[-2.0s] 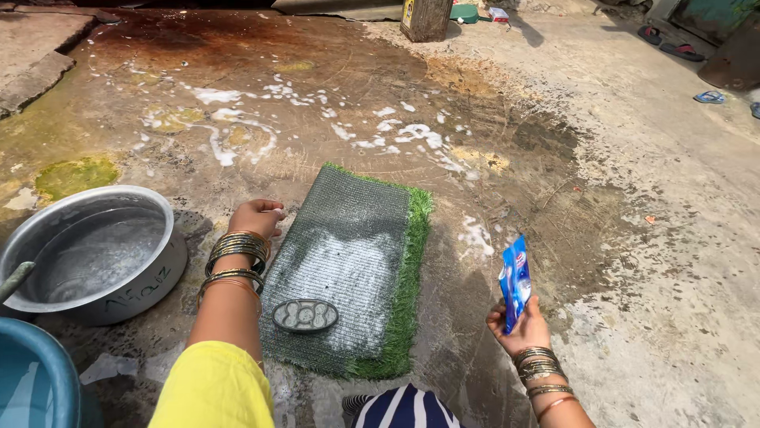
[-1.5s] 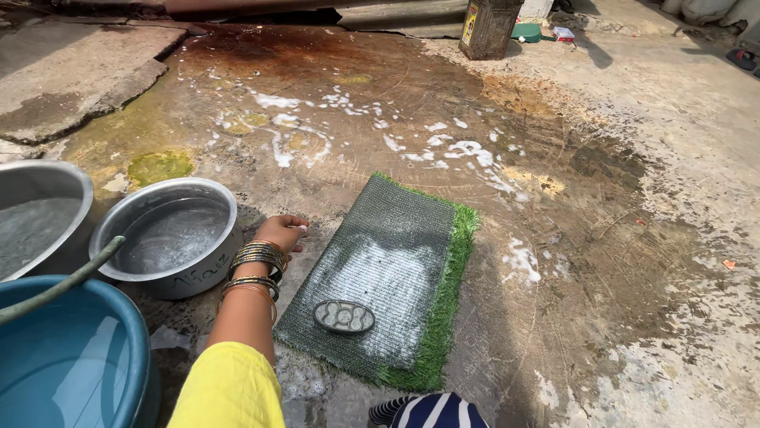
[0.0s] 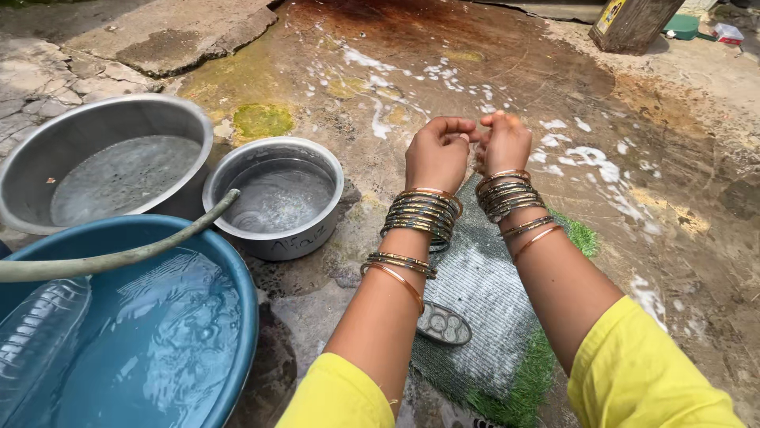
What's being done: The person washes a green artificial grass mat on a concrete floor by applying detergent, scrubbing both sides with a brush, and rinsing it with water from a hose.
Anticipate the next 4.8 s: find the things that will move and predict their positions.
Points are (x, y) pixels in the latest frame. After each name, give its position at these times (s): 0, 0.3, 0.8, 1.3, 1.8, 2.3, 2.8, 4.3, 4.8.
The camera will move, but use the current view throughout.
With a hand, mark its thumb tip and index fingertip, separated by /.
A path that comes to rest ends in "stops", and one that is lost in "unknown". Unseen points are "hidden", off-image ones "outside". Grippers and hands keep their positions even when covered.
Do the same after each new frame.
green artificial grass mat: (487, 297) (487, 297) (483, 264) (483, 279) stops
oval grey scrub brush: (439, 322) (439, 322) (456, 282) (448, 267) (455, 216) (472, 174) (487, 166) (482, 262) (494, 277)
left hand: (459, 144)/(467, 136) (419, 192)/(425, 188) (410, 251)/(405, 243) (405, 241)/(392, 228) (404, 244)/(394, 226) (405, 243)/(392, 225) (406, 244)/(392, 225) (400, 243)/(389, 225) (399, 243)/(387, 225)
right hand: (483, 121)/(472, 134) (492, 198)/(491, 186) (458, 309)/(442, 285) (445, 291)/(435, 267) (448, 232)/(445, 214) (462, 184)/(463, 168) (472, 169)/(475, 155) (480, 278)/(469, 259) (490, 300)/(482, 278)

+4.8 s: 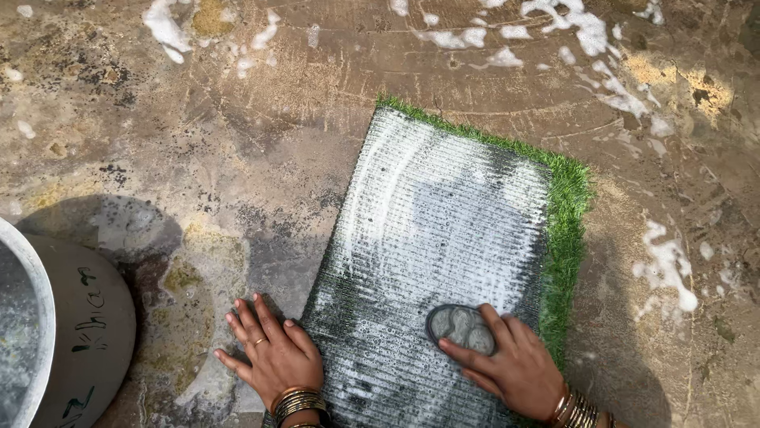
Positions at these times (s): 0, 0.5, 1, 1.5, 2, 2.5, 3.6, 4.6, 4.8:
oval grey scrub brush: (461, 331) (478, 256) (481, 155) (500, 164) (395, 199) (388, 239) outside outside (510, 322)
left hand: (285, 326)/(253, 299) (281, 329)/(248, 303) (284, 333)/(253, 307) (280, 329)/(248, 301) outside/(158, 411) outside outside outside outside
right hand: (463, 378)/(443, 346) (472, 292)/(460, 258) (462, 177)/(463, 148) (482, 184)/(486, 152) (376, 237)/(365, 203) (372, 262)/(361, 229) outside outside (503, 361)/(486, 326)

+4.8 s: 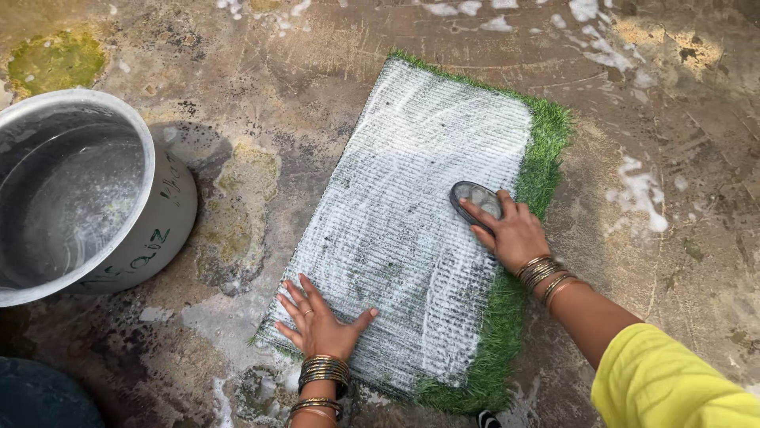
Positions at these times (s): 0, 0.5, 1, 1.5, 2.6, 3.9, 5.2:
green artificial grass mat: (416, 232) (416, 232) (416, 232) (416, 232) (416, 232) (416, 232) (509, 232)
oval grey scrub brush: (477, 204) (488, 195) (391, 256) (279, 310) (393, 305) (605, 237) (612, 264)
left hand: (378, 313)/(297, 273) (384, 321)/(303, 272) (296, 311)/(262, 288) (203, 340)/(196, 318) (320, 286)/(268, 260) (453, 364)/(457, 344) (487, 343)/(482, 297)
right hand: (470, 237)/(458, 209) (485, 225)/(472, 195) (407, 292)/(379, 274) (302, 349)/(264, 336) (401, 348)/(374, 328) (570, 258)/(582, 222) (626, 72)/(665, 95)

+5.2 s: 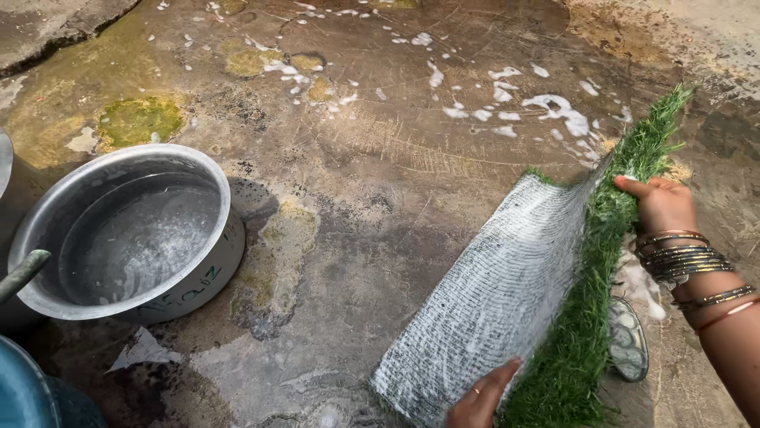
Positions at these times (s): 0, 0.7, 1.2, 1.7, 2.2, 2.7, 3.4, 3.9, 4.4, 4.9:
green artificial grass mat: (534, 297) (376, 251) (400, 265) (432, 272) (432, 268) (429, 273) (424, 271) (435, 268) (437, 267) (421, 275)
oval grey scrub brush: (625, 339) (625, 339) (571, 290) (463, 299) (545, 318) (477, 384) (503, 406) (387, 415) (494, 358) (583, 311)
left hand: (520, 403)/(511, 360) (310, 336)/(269, 347) (408, 367)/(394, 396) (328, 386)/(330, 369) (345, 400)/(333, 368) (319, 372)/(321, 360) (349, 362)/(336, 362) (317, 322)/(326, 352) (316, 310)/(333, 328) (451, 399)/(386, 327)
right hand: (616, 179)/(648, 197) (557, 257)/(562, 235) (565, 304)/(576, 271) (444, 321)/(439, 291) (520, 338)/(520, 309) (472, 420)/(451, 388) outside/(477, 423) outside outside/(320, 406) (554, 328)/(559, 307)

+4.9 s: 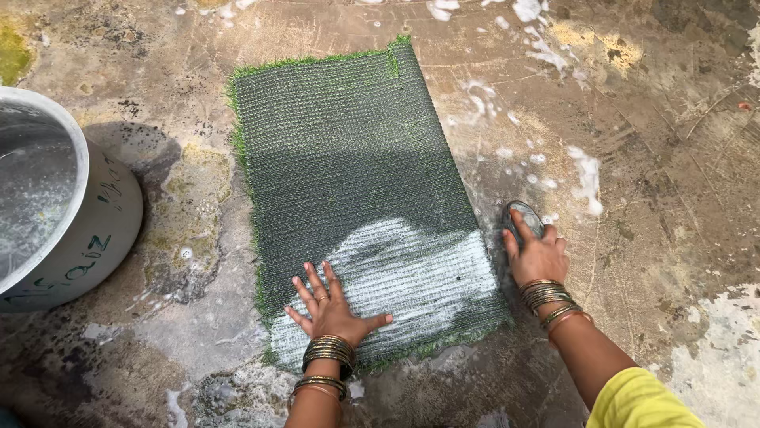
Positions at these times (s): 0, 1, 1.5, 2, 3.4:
oval grey scrub brush: (524, 224) (457, 161) (460, 131) (379, 217) (379, 217)
left hand: (394, 326)/(325, 266) (392, 328)/(325, 263) (395, 319)/(326, 258) (364, 294)/(327, 263) (245, 217)/(231, 190)
right hand: (497, 243)/(503, 220) (443, 181)/(441, 155) (438, 148)/(439, 126) (446, 255)/(444, 217) (512, 128)/(522, 110)

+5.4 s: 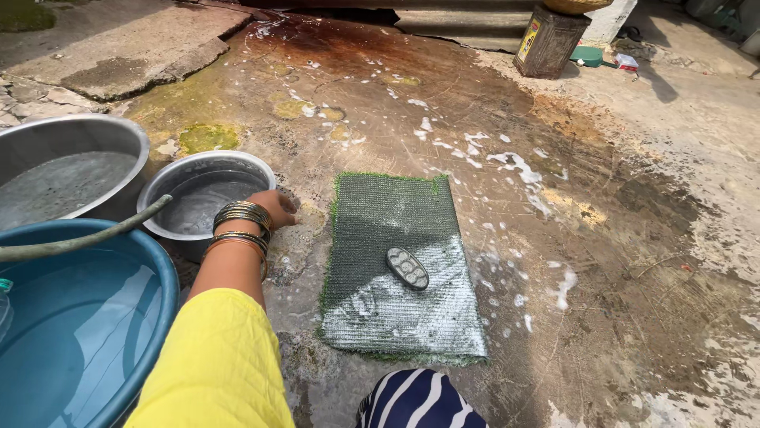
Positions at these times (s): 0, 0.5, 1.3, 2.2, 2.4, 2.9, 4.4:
green artificial grass mat: (398, 262) (398, 262) (398, 262) (387, 268) (395, 266) (376, 269) (376, 269)
oval grey scrub brush: (407, 267) (407, 267) (407, 267) (391, 266) (430, 232) (370, 278) (352, 256)
left hand: (296, 224)/(292, 211) (213, 221)/(211, 223) (179, 238)/(182, 236) (333, 310)/(311, 316) (337, 315)/(323, 321) (275, 332)/(275, 331) (339, 331)/(294, 291)
right hand: (651, 397)/(650, 388) (561, 336)/(558, 332) (311, 212)/(309, 217) (388, 282)/(382, 257) (416, 242)/(419, 222) (368, 302)/(354, 282) (344, 280)/(338, 258)

